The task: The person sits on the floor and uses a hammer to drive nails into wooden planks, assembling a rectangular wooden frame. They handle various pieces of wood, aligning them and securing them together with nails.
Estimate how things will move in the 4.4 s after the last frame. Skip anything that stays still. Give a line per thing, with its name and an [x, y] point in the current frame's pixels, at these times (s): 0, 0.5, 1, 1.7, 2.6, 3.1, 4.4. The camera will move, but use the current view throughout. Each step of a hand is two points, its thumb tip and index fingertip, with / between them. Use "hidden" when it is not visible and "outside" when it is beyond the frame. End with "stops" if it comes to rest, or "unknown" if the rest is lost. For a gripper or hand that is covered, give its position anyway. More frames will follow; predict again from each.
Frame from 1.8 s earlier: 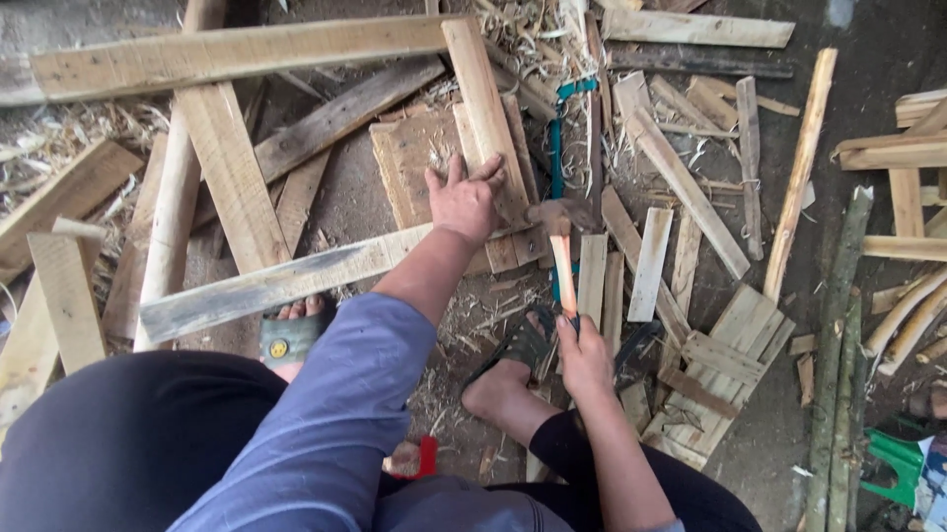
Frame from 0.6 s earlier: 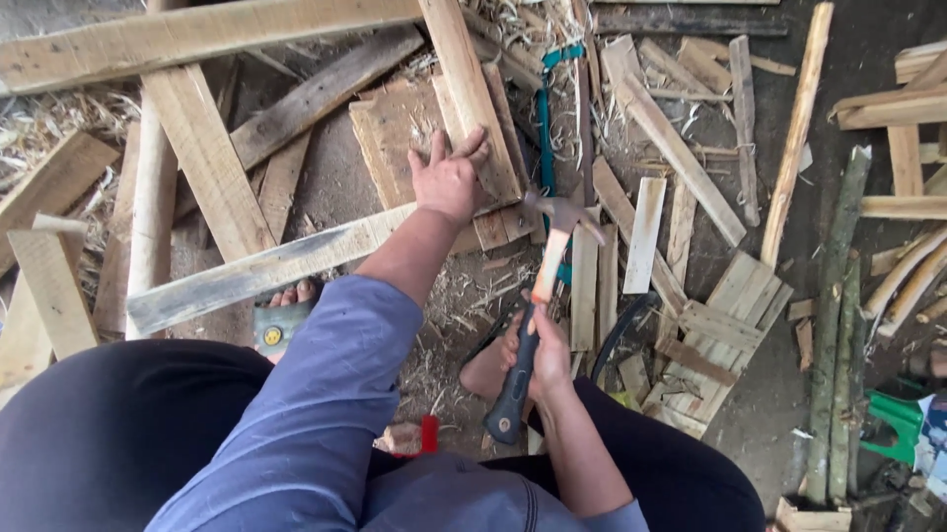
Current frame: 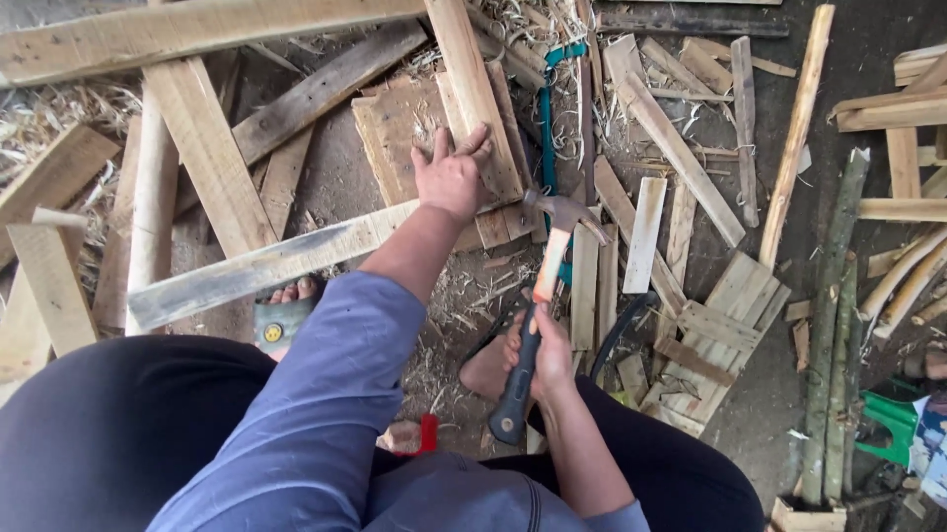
claw hammer with orange and black handle: [543, 293] [552, 292] [570, 284] [557, 279] [544, 278] [576, 280] [547, 275]
right hand: [546, 306]/[520, 320] [554, 303]/[532, 319] [556, 297]/[556, 324] [547, 296]/[553, 319] [546, 287]/[529, 304] [565, 289]/[572, 310] [547, 291]/[526, 309]

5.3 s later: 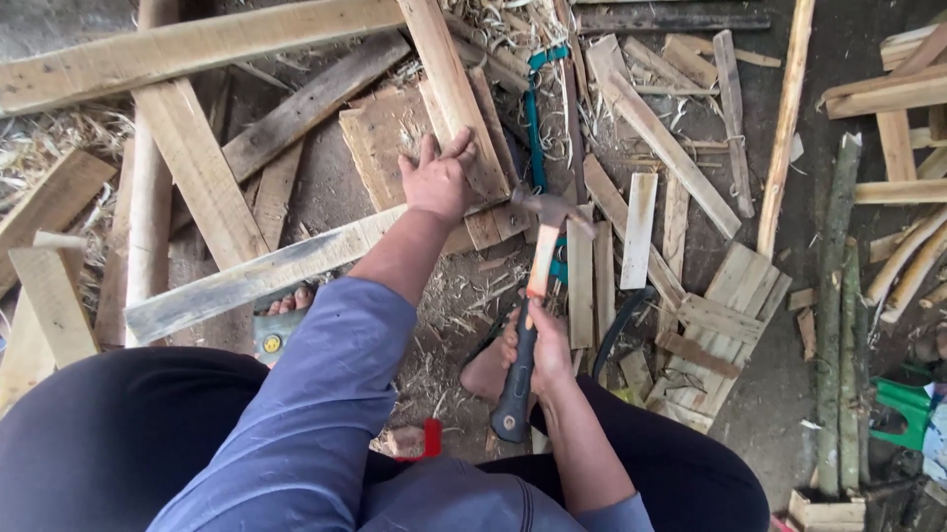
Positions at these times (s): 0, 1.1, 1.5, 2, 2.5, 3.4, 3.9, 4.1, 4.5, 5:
claw hammer with orange and black handle: [536, 285] [543, 302] [539, 297] [554, 291] [597, 275] [571, 285] [580, 255] [565, 269] [577, 283] [575, 281]
right hand: [543, 298]/[521, 314] [536, 306]/[526, 325] [542, 304]/[519, 321] [551, 302]/[525, 315] [577, 294]/[578, 322] [558, 297]/[576, 312] [569, 282]/[587, 297] [566, 293]/[581, 311] [572, 303]/[584, 322] [564, 296]/[562, 326]

